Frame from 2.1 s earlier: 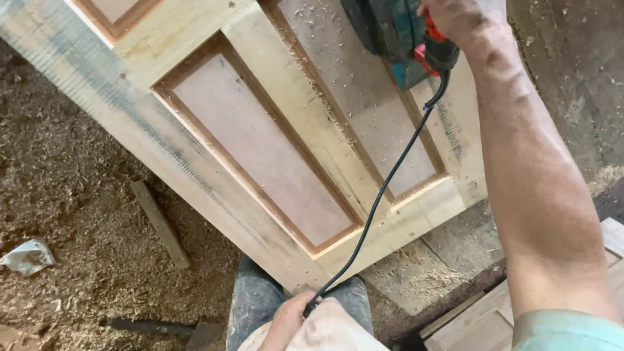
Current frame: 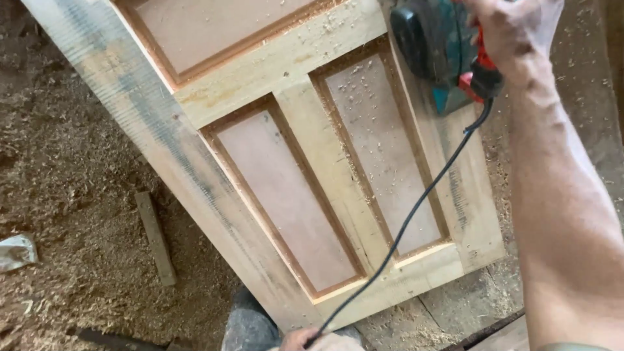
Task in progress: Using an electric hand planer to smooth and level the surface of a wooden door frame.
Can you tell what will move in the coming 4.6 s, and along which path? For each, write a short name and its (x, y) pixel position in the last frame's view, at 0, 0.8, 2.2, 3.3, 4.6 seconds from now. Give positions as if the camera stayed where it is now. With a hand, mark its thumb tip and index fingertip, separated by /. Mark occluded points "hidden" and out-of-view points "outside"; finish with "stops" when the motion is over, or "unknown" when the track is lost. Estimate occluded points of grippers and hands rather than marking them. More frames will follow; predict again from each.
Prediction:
teal electric hand planer: (441, 47) (492, 277) (410, 30) (467, 60) outside
black power cord: (408, 219) outside (375, 208) (395, 215) outside
left hand: (322, 334)/(324, 333) outside (257, 316)/(265, 315) (304, 28)/outside outside
right hand: (477, 1)/(477, 5) (507, 293)/(523, 283) outside/(447, 8) (484, 68)/(506, 48) outside

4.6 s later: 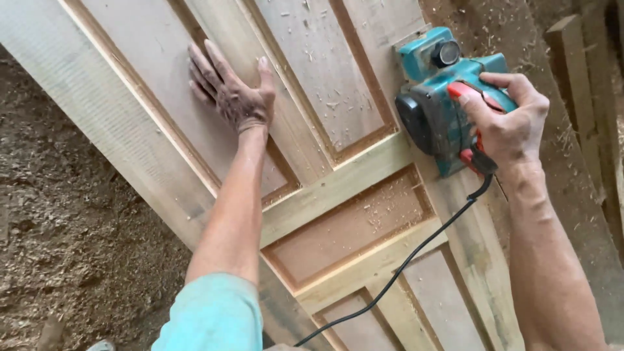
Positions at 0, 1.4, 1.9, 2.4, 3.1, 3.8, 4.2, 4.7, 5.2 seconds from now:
teal electric hand planer: (450, 105) hidden (433, 66) (451, 140) outside (443, 117) (447, 171) outside outside
black power cord: (398, 273) hidden (324, 198) (410, 257) (273, 5) (329, 234) (396, 292) (312, 118) (287, 86)
left hand: (261, 60)/(204, 42) outside outside outside outside outside outside outside outside

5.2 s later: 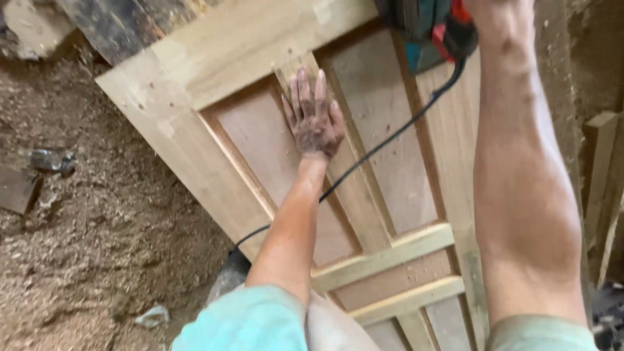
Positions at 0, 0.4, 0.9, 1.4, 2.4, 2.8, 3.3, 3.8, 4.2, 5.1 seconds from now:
teal electric hand planer: (459, 126) (460, 113) outside (455, 114) (483, 152) outside (443, 231) outside outside outside
black power cord: (392, 253) (383, 238) (350, 163) (384, 241) (408, 260) (369, 169) (354, 310) outside outside outside
left hand: (334, 101)/(322, 73) (334, 103)/(318, 72) (337, 106)/(320, 75) (336, 107)/(321, 75) (338, 112)/(317, 77) (339, 110)/(322, 76) (336, 111)/(318, 77) (330, 305)/(337, 284) outside outside

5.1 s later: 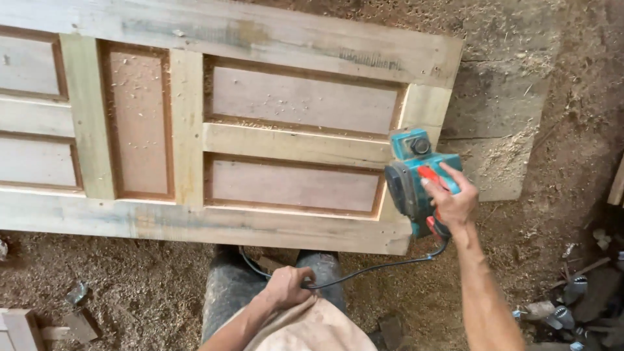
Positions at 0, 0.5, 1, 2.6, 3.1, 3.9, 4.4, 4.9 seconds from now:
teal electric hand planer: (421, 181) (481, 81) (388, 51) outside outside outside (259, 168) (453, 134)
black power cord: (371, 269) (450, 218) (429, 189) (8, 121) outside outside (271, 269) (399, 253)
left hand: (312, 289)/(311, 281) (349, 271)/(350, 266) (334, 252)/(334, 242) unknown
right hand: (428, 180)/(443, 163) (493, 89)/(498, 69) (398, 65)/(395, 42) outside outside outside (260, 173)/(283, 147) (465, 139)/(476, 124)

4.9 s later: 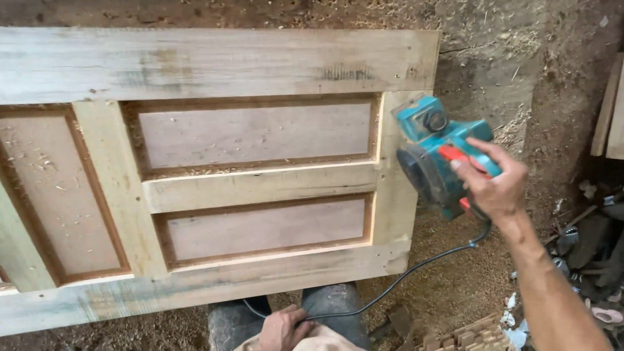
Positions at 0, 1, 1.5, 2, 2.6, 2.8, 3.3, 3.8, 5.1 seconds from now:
teal electric hand planer: (444, 156) (296, 46) outside outside outside outside outside (294, 224) (458, 20)
black power cord: (400, 279) (411, 193) (126, 205) outside outside outside outside (129, 342) (489, 189)
left hand: (314, 321)/(305, 322) (352, 321)/(350, 318) (86, 301)/(82, 278) outside outside outside outside unknown
right hand: (458, 162)/(469, 140) (311, 52)/(305, 21) outside outside outside outside outside (293, 230)/(323, 205) (481, 22)/outside

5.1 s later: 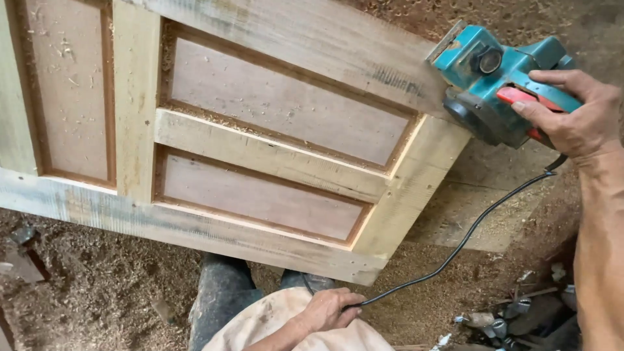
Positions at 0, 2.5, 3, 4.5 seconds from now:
teal electric hand planer: (499, 88) hidden outside (434, 64)
black power cord: (458, 249) hidden outside (422, 234)
left hand: (357, 311)/(365, 300) outside outside (309, 302)/(311, 295)

